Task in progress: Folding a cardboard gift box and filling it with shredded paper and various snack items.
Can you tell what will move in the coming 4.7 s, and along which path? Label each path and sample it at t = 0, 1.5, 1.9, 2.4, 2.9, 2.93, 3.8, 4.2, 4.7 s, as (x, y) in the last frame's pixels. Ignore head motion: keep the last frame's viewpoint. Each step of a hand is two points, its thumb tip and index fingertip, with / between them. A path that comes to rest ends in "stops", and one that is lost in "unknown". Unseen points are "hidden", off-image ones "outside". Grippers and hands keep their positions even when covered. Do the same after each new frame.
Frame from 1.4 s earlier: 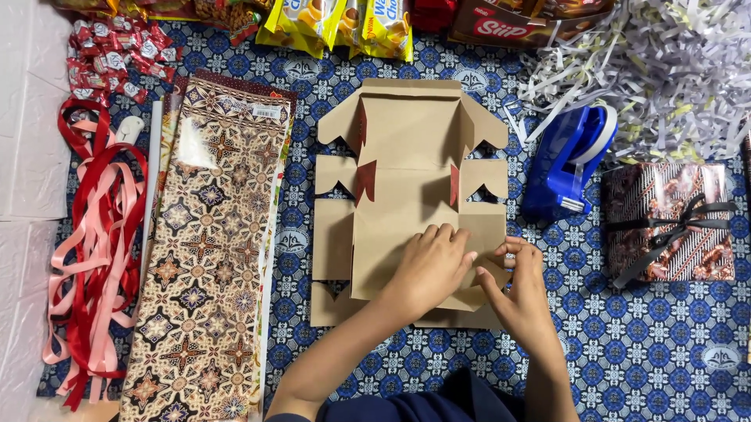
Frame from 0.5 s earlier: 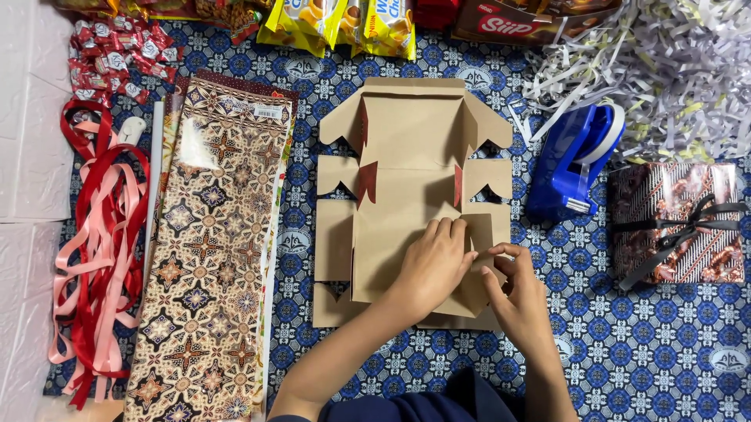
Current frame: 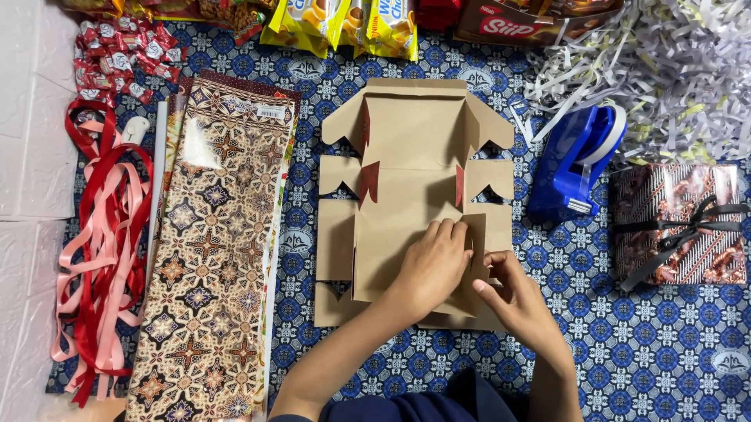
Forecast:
brown cardboard gift box with red flaps: (414, 202) (415, 201) (426, 158) stops
left hand: (470, 252)/(462, 235) (361, 237)/(363, 207) (368, 207)/(364, 158) (358, 193)/(352, 144) (360, 195)/(360, 150) (360, 195)/(360, 150) (362, 195)/(362, 152) (361, 194)/(360, 149) (361, 197)/(355, 148)
right hand: (475, 280)/(477, 271) (479, 222)/(472, 198) (489, 185)/(483, 160) (494, 190)/(494, 165) (503, 193)/(488, 166) (504, 191)/(487, 164) (494, 186)/(474, 155) (492, 187)/(472, 157) (498, 193)/(482, 161)

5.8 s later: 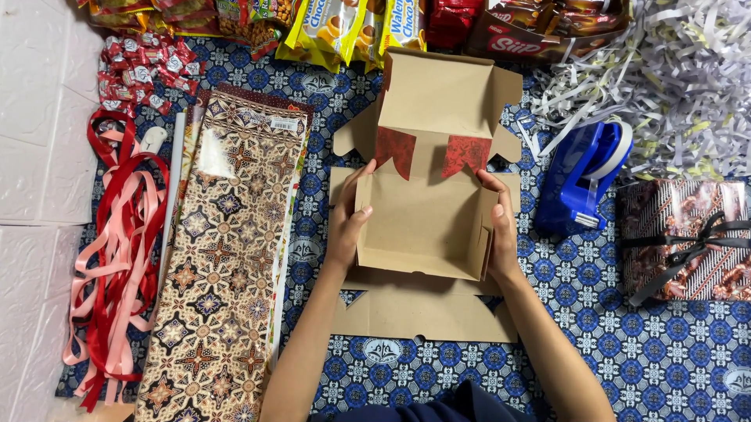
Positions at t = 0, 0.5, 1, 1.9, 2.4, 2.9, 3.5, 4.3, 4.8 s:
brown cardboard gift box with red flaps: (429, 172) (430, 173) (432, 171) (425, 211) (425, 228) (421, 204) stops
left hand: (370, 207)/(371, 163) (370, 203)/(366, 161) (369, 203)/(364, 162) (372, 202)/(369, 179) (367, 198)/(358, 198) (369, 198)/(372, 177) (368, 195)/(373, 178) (365, 194)/(361, 168) (362, 231)/(360, 205)
right hand: (498, 203)/(480, 167) (503, 204)/(493, 167) (504, 203)/(493, 171) (477, 211)/(476, 190) (484, 209)/(497, 208) (478, 207)/(476, 189) (480, 203)/(479, 186) (383, 225)/(379, 221) (388, 219)/(382, 216)

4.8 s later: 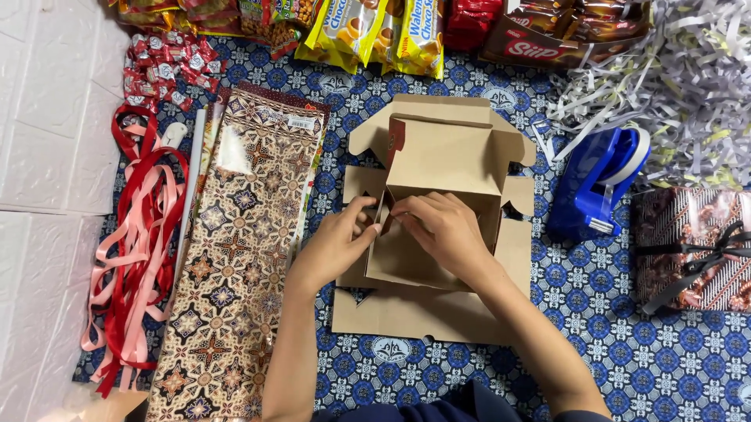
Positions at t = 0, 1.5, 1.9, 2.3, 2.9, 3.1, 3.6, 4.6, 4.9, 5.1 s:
brown cardboard gift box with red flaps: (438, 202) (437, 200) (437, 201) (438, 200) (437, 200) (438, 200) (438, 201) (439, 185) stops
left hand: (378, 229)/(376, 203) (374, 223)/(378, 203) (373, 226)/(380, 204) (375, 226)/(377, 205) (373, 224)/(373, 203) (373, 220)/(373, 202) (380, 198)/(376, 175) (398, 199)/(388, 180) (397, 198)/(391, 183) (391, 197)/(389, 184)
right hand: (404, 218)/(398, 214) (402, 219)/(387, 217) (404, 220)/(388, 221) (399, 220)/(391, 222) (395, 229)/(387, 230) (396, 231)/(390, 232) (471, 219)/(475, 205) (492, 216)/(501, 208) (507, 213)/(511, 196) (512, 213)/(512, 190)

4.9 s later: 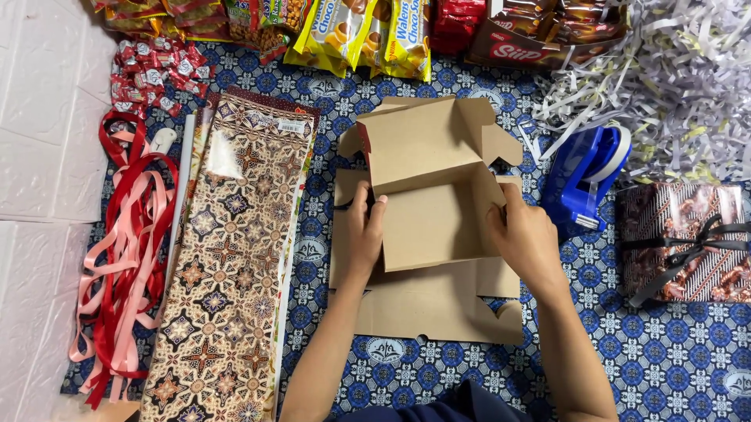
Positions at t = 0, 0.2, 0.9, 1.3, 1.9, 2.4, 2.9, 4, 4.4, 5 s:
brown cardboard gift box with red flaps: (429, 184) (430, 184) (429, 184) (429, 187) (430, 189) (431, 190) (431, 190) (434, 197) stops
left hand: (388, 199)/(382, 185) (383, 198)/(380, 185) (382, 199)/(379, 187) (381, 198)/(380, 187) (380, 201)/(380, 189) (380, 200)/(377, 186) (381, 200)/(380, 188) (382, 200)/(391, 170) (384, 200)/(392, 168) (385, 206)/(380, 161)
right hand: (497, 212)/(500, 195) (501, 211)/(500, 189) (501, 210)/(492, 168) (495, 215)/(485, 179) (495, 209)/(487, 189) (491, 214)/(491, 182) (485, 213)/(486, 188) (489, 183)/(475, 157) (476, 192)/(467, 168) (478, 187)/(473, 161)

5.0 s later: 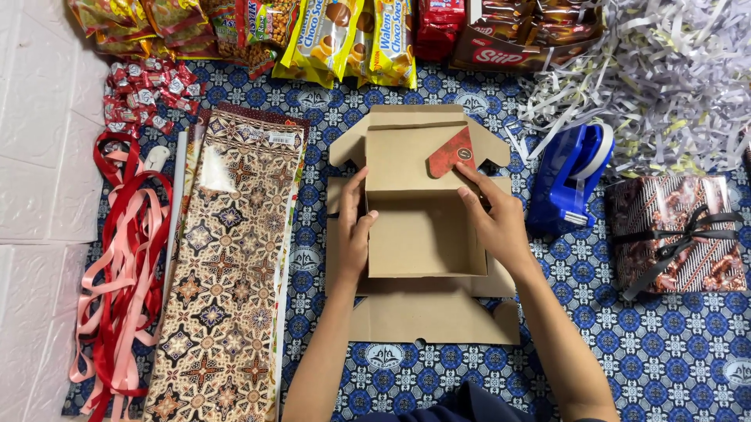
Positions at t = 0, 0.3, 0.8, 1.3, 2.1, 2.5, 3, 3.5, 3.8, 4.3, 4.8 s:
handful of shredded paper: hidden hidden hidden outside (589, 118) (409, 231) (429, 232) (429, 232) (429, 232) (408, 233) (409, 230)
large pile of shredded paper: (655, 89) (655, 89) (655, 89) (655, 89) (655, 89) (655, 89) (655, 89) (674, 52) (654, 78) stops
right hand: (464, 189)/(458, 165) (495, 173)/(492, 143) (662, 17)/outside outside (621, 158)/(645, 117) (430, 267)/(402, 222) (567, 111)/(610, 47) outside (658, 43)/outside (425, 232)/(416, 214) (427, 196)/(421, 179)

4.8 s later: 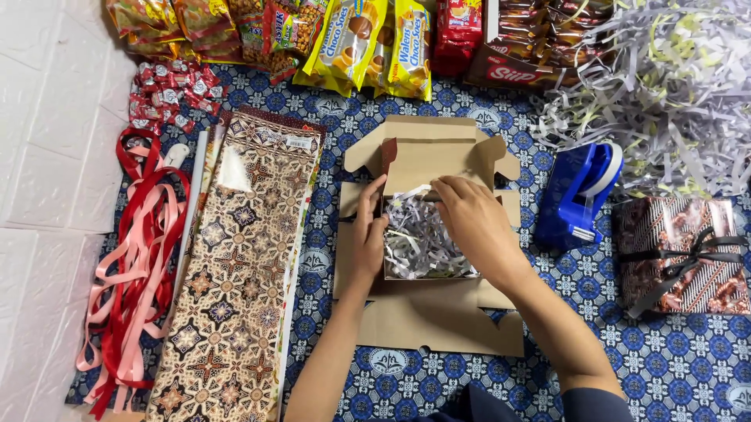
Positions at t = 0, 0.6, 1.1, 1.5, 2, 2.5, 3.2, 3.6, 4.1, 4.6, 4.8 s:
handful of shredded paper: (421, 237) (427, 239) (426, 241) (430, 242) (438, 234) (433, 240) (431, 240) (429, 240) (427, 241) (435, 239) (438, 232)
right hand: (440, 204)/(435, 187) (456, 221)/(459, 218) (415, 234)/(410, 216) (409, 231)/(398, 216) (404, 263)/(403, 262) (474, 262)/(490, 275) (472, 236)/(463, 239) (467, 229)/(461, 218) (455, 226)/(451, 215) (419, 240)/(408, 221) (413, 251)/(407, 246)

